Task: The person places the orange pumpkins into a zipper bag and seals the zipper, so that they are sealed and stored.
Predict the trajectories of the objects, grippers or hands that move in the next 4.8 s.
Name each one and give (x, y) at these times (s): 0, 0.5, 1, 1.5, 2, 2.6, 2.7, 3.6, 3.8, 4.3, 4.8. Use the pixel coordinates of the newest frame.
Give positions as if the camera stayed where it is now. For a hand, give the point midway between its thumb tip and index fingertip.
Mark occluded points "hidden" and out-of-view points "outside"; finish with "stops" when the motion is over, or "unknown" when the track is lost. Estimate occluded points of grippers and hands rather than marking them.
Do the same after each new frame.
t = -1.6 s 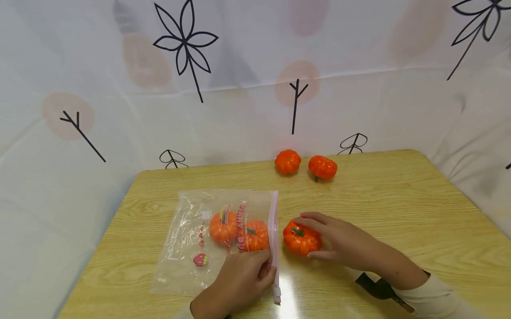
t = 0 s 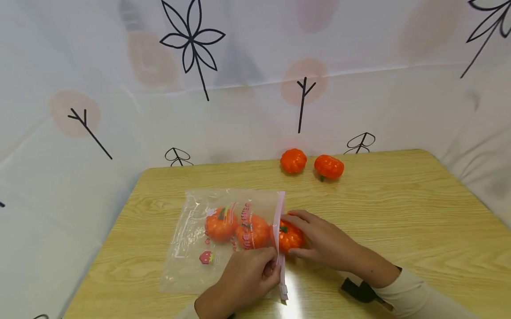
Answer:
small orange pumpkin: (220, 226) (217, 226) (216, 225) (213, 224) (209, 222) (208, 222) (208, 222) (209, 221) (207, 221) (206, 216) (204, 216)
small orange pumpkin: (252, 232) (249, 233) (248, 232) (244, 233) (239, 233) (238, 232) (238, 232) (238, 229) (237, 229) (236, 221) (234, 219)
small orange pumpkin: (288, 236) (284, 234) (283, 232) (279, 233) (274, 234) (274, 233) (274, 232) (274, 229) (272, 227) (270, 221) (267, 218)

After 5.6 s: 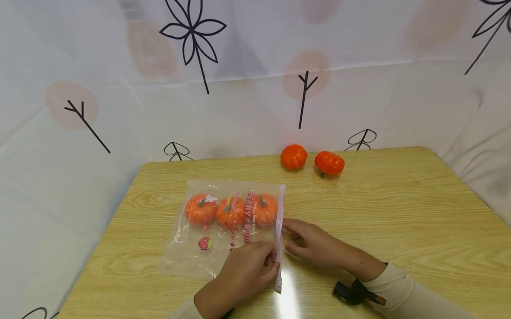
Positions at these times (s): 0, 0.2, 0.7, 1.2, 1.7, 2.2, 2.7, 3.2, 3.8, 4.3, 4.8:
small orange pumpkin: (330, 163) (330, 163) (330, 163) (330, 163) (330, 163) (330, 163) (327, 161) (327, 162) (335, 164) (340, 179) (331, 199)
left hand: (282, 266) (282, 266) (283, 266) (282, 268) (282, 269) (282, 270) (282, 271) (281, 272) (281, 273) (274, 276) (275, 270)
right hand: (287, 235) (286, 237) (288, 238) (296, 231) (312, 213) (325, 187) (335, 172) (333, 170) (340, 170) (341, 183) (337, 201)

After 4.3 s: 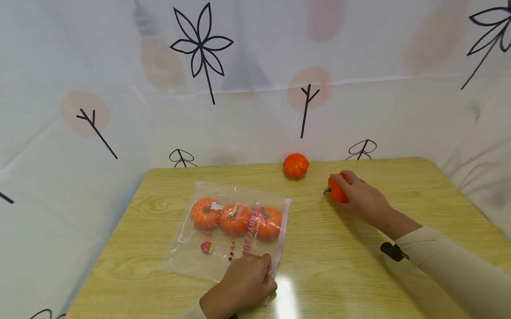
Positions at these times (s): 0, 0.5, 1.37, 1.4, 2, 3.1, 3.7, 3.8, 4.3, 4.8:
small orange pumpkin: (341, 188) (331, 208) (306, 230) (305, 231) (296, 240) (284, 240) (285, 233) (284, 234) (282, 238) (278, 241)
left hand: (275, 281) (276, 276) (275, 273) (275, 273) (276, 266) (275, 261) (278, 263) stops
right hand: (342, 192) (337, 209) (313, 231) (312, 232) (303, 238) (289, 238) (292, 232) (291, 234) (292, 237) (287, 243)

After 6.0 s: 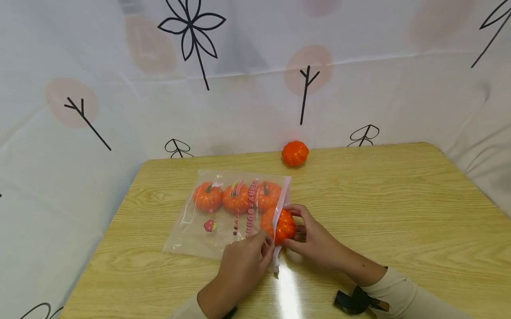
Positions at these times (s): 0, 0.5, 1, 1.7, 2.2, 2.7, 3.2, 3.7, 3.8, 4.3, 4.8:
small orange pumpkin: (279, 225) (276, 226) (273, 227) (264, 228) (262, 228) (256, 228) stops
right hand: (290, 225) (291, 225) (291, 232) (287, 232) (286, 234) (283, 237) (282, 240) (296, 224) (300, 217) (306, 200) (301, 181)

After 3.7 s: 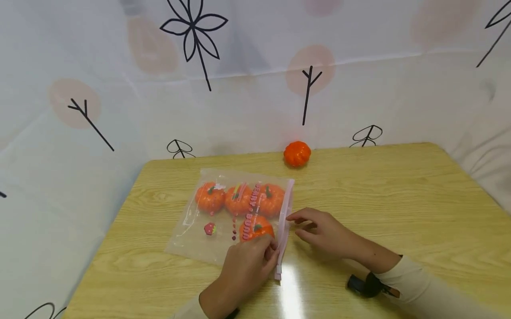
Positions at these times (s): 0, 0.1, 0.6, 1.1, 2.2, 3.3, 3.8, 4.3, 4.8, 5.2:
small orange pumpkin: (297, 154) (297, 154) (297, 154) (297, 154) (296, 154) (297, 155) (304, 162) (312, 172) (318, 183) (327, 188)
right hand: (298, 227) (302, 220) (308, 202) (303, 183) (298, 164) (301, 161) (307, 167) (315, 177) (322, 188) (333, 194)

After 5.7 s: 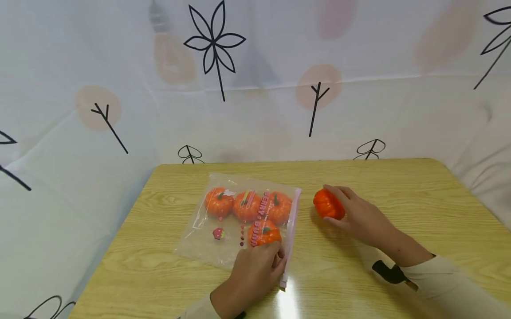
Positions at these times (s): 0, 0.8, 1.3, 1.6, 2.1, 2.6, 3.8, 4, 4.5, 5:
small orange pumpkin: (264, 236) (264, 236) (264, 236) (264, 236) (264, 236) (264, 236) (259, 240) (259, 240) (253, 240) (248, 240)
small orange pumpkin: (328, 204) (320, 217) (315, 224) (313, 229) (310, 234) (304, 236) (296, 245) (294, 246) (290, 245) (286, 246)
right hand: (333, 204) (327, 212) (321, 218) (318, 225) (317, 231) (314, 235) (307, 245) (306, 246) (302, 246) (301, 247)

